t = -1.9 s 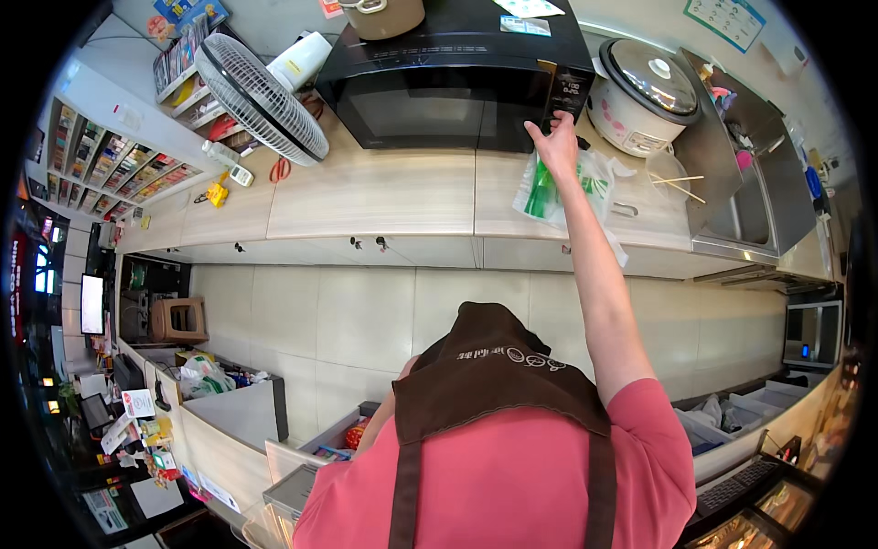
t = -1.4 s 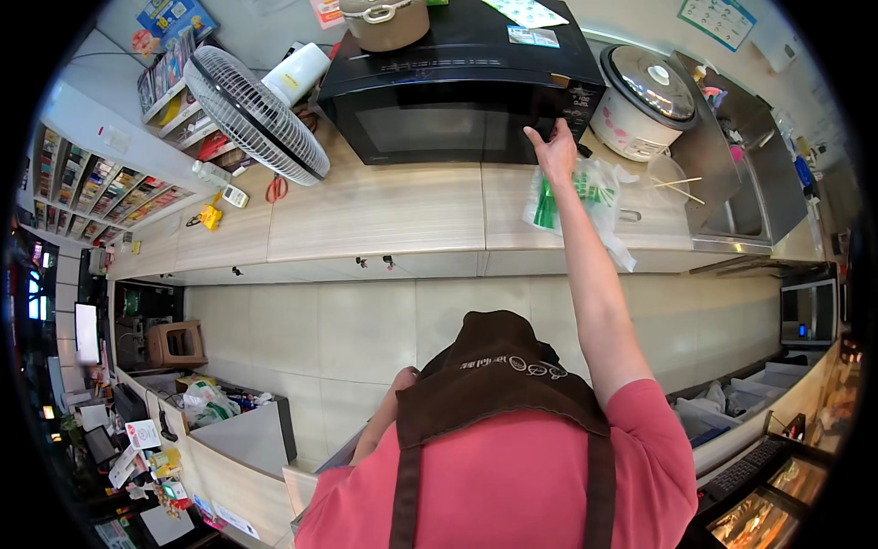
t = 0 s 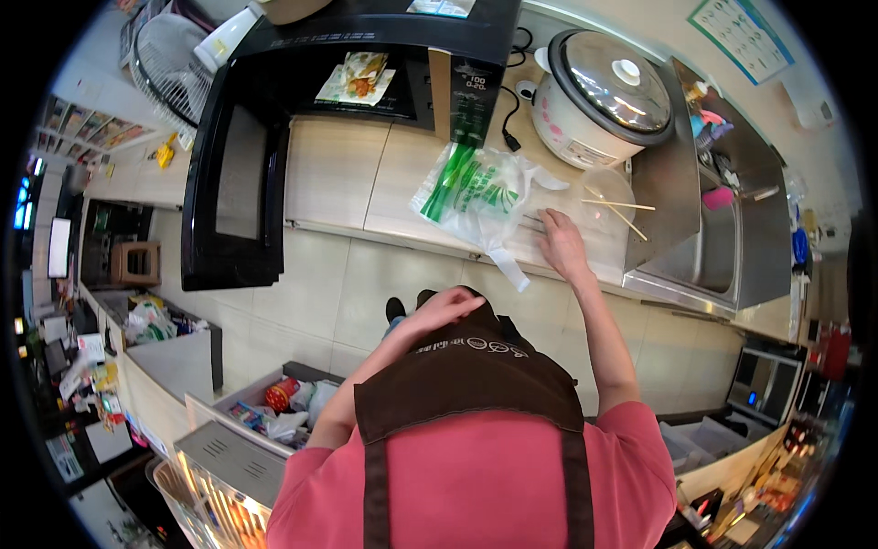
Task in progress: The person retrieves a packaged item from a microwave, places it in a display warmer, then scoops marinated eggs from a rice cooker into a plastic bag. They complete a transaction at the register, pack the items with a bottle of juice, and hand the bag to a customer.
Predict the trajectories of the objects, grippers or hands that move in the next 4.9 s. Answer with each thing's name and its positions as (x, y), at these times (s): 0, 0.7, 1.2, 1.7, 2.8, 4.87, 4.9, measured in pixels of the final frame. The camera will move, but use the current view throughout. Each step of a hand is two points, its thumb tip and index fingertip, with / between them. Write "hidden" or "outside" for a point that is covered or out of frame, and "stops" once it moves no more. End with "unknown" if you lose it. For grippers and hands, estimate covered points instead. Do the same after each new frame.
metal tongs: (538, 225) (568, 252) (413, 124) (412, 104) (384, 99) (403, 119) (403, 120)
green-printed plastic carrier bag: (480, 196) (476, 195) (468, 193) (449, 177) (457, 174) (461, 184) (462, 185)
left hand: (481, 302)/(473, 306) (498, 263)/(502, 263) (472, 256)/(479, 257) (435, 235)/(444, 236) (429, 233)/(429, 236) (419, 221)/(421, 224) (418, 220)/(421, 223)
right hand: (541, 237)/(543, 214) (598, 274)/(599, 263) (410, 133)/(411, 145) (408, 101)/(408, 115) (381, 98)/(381, 109) (398, 121)/(394, 124) (400, 122)/(395, 125)

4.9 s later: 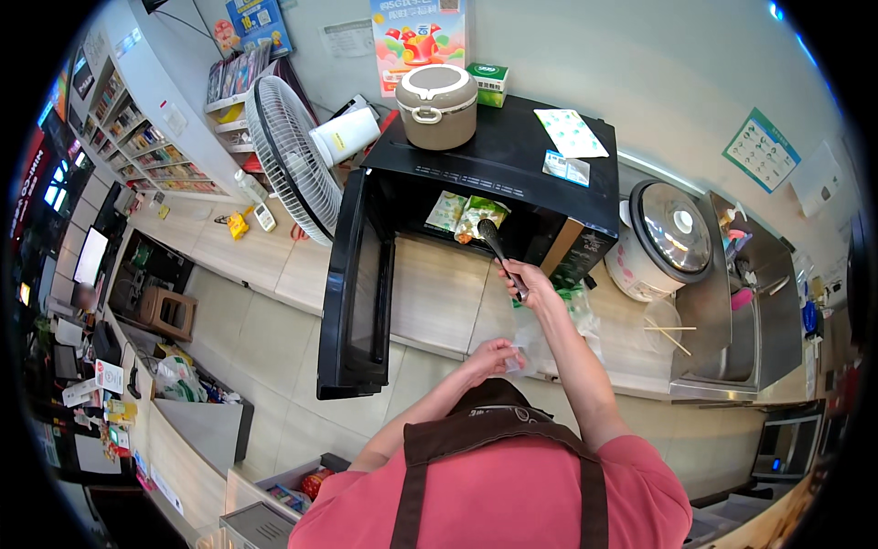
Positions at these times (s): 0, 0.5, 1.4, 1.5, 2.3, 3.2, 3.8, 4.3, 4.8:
black microwave door: (357, 285) (357, 285) (357, 285) (357, 285) (357, 285) (357, 285) (360, 305) (357, 313) (357, 313)
metal tongs: (502, 257) (529, 292) (610, 394) (606, 383) (582, 342) (606, 357) (326, 392) (494, 340) (535, 311)
green-printed plastic carrier bag: (557, 323) (548, 314) (569, 312) (566, 313) (547, 326) (531, 411) (411, 463) (391, 467) (386, 442)
green and white food packet: (480, 220) (492, 247) (576, 359) (574, 347) (552, 337) (539, 414) (411, 467) (390, 469) (386, 446)
left hand: (515, 349)/(516, 352) (507, 337)/(510, 339) (545, 300)/(550, 303) (540, 306)/(545, 309) (539, 353)/(548, 353) (501, 432)/(479, 395) (378, 475)/(366, 468) (351, 476)/(344, 469) (345, 462)/(344, 453)
right hand: (504, 261)/(498, 262) (543, 302)/(529, 302) (630, 404)/(613, 405) (623, 393)/(606, 393) (589, 342)/(582, 346) (632, 367)/(615, 364) (374, 405)/(354, 373) (517, 334)/(506, 328) (568, 306)/(565, 302)

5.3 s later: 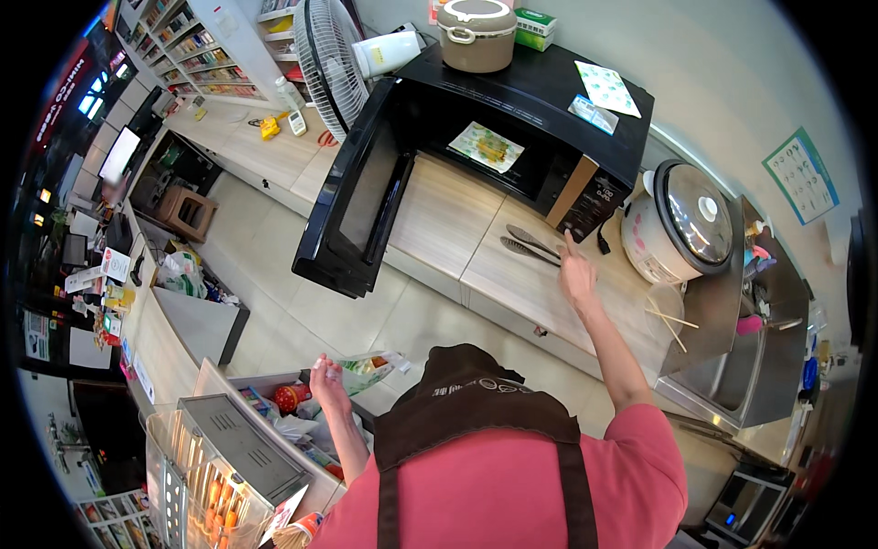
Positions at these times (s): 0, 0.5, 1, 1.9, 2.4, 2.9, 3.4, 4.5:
metal tongs: (536, 247) (478, 170) (461, 177) (358, 246) (226, 259) (160, 380) (171, 419) (175, 410)
green-printed plastic carrier bag: (368, 369) (352, 353) (347, 367) (305, 346) (282, 337) (239, 334) (210, 344) (208, 329)
green and white food packet: (365, 366) (352, 355) (344, 366) (315, 342) (291, 327) (242, 320) hidden hidden
left hand: (321, 362)/(322, 354) (314, 361)/(315, 353) (306, 368)/(309, 360) (299, 327)/(300, 321) (270, 312)/(272, 311) (229, 310)/(233, 311) (206, 315)/(209, 317) (191, 315)/(196, 318)
right hand: (565, 267)/(563, 254) (476, 197)/(486, 180) (459, 217)/(472, 198) (407, 278)/(402, 251) (255, 247)/(252, 250) (179, 362)/(174, 369) (191, 418)/(201, 420) (182, 316)/(186, 316)

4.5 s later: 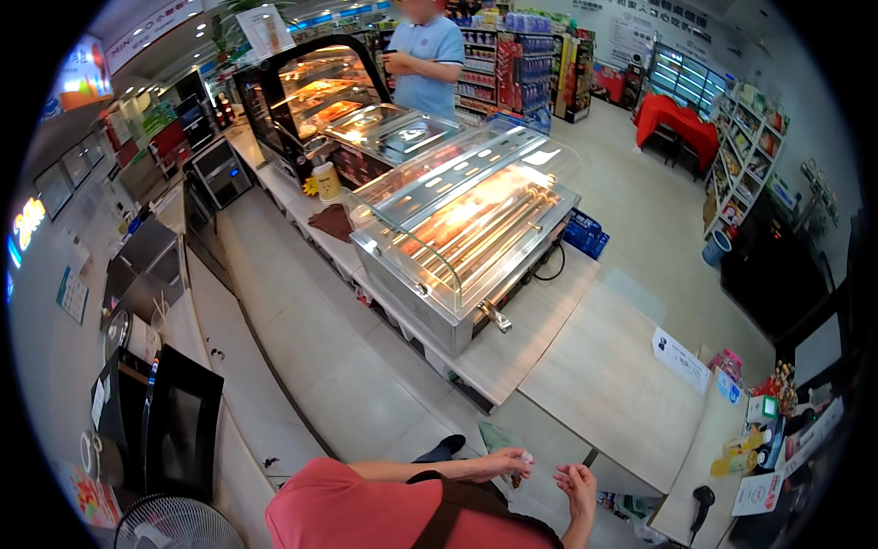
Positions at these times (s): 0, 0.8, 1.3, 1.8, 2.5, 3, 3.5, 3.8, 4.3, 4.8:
green-printed plastic carrier bag: (502, 447) (479, 449) (485, 448) (540, 489) (571, 497) (556, 469) (568, 475) (585, 442) (692, 433) (693, 461)
green and white food packet: hidden hidden hidden (546, 509) (572, 519) (562, 506) (573, 499) (590, 454) (688, 432) (691, 464)
left hand: (529, 467)/(533, 464) (516, 455)/(522, 451) (519, 453)/(524, 448) (580, 475)/(593, 470) (622, 490)/(631, 484) (611, 476)/(621, 469) (612, 461)/(624, 450) (650, 413)/(658, 408) (716, 463)/(718, 447) (698, 514)/(694, 514)
right hand: (574, 466)/(569, 467) (550, 465)/(537, 457) (558, 470)/(547, 460) (585, 519)/(571, 511) (596, 520)/(579, 509) (583, 505)/(576, 498) (571, 504)/(569, 499) (608, 482)/(609, 478) (709, 463)/(713, 459) (701, 498)/(703, 489)

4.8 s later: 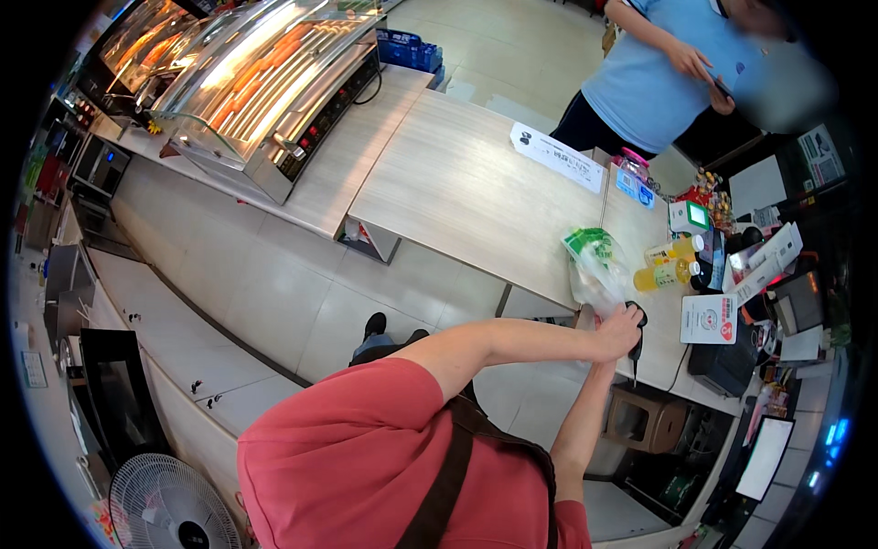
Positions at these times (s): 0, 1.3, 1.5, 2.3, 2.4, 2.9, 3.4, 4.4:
black microwave door: (123, 395) (123, 395) (123, 395) (123, 395) (123, 395) (121, 387) (117, 385) (74, 314)
small clear plastic bag: hidden hidden hidden hidden hidden (309, 216) (288, 278) (108, 204)
left hand: (628, 338)/(624, 338) (368, 311)/(362, 297) (301, 350)/(293, 343) (281, 352)/(275, 346) (224, 346)/(213, 340) (127, 342)/(112, 357) (137, 353)/(124, 355) (102, 204)/(104, 203)
right hand: (630, 319)/(630, 307) (458, 324)/(460, 323) (368, 282)/(370, 283) (307, 191)/(315, 198) (311, 196)/(317, 200) (304, 218)/(310, 215) (283, 282)/(285, 280) (114, 196)/(115, 200)

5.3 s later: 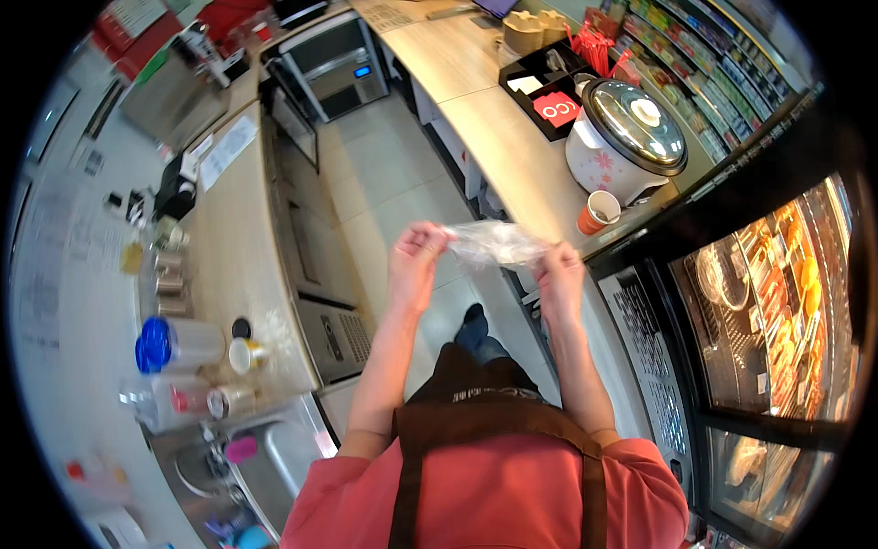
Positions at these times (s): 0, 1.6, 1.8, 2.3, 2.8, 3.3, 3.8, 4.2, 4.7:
small clear plastic bag: (495, 244) (502, 171) (506, 182) (502, 184) (500, 189) (463, 170) (451, 156) (527, 147) (530, 169)
steel rice cooker lid with white knob: (637, 125) (636, 123) (640, 127) (674, 121) (643, 91) (446, 72) (453, 77) (456, 69) (456, 69)
left hand: (439, 231)/(435, 229) (504, 150)/(510, 146) (501, 164)/(508, 160) (508, 167)/(509, 167) (505, 173)/(508, 174) (471, 160)/(471, 161) (471, 144)/(464, 145) (524, 123)/(524, 124) (540, 145)/(541, 145)
right hand: (543, 247)/(551, 264) (652, 120)/(668, 130) (656, 125)/(671, 129) (685, 125)/(698, 129) (657, 90)/(672, 85) (442, 76)/(448, 70) (441, 76)/(453, 63) (573, 199)/(577, 214) (626, 225)/(624, 232)

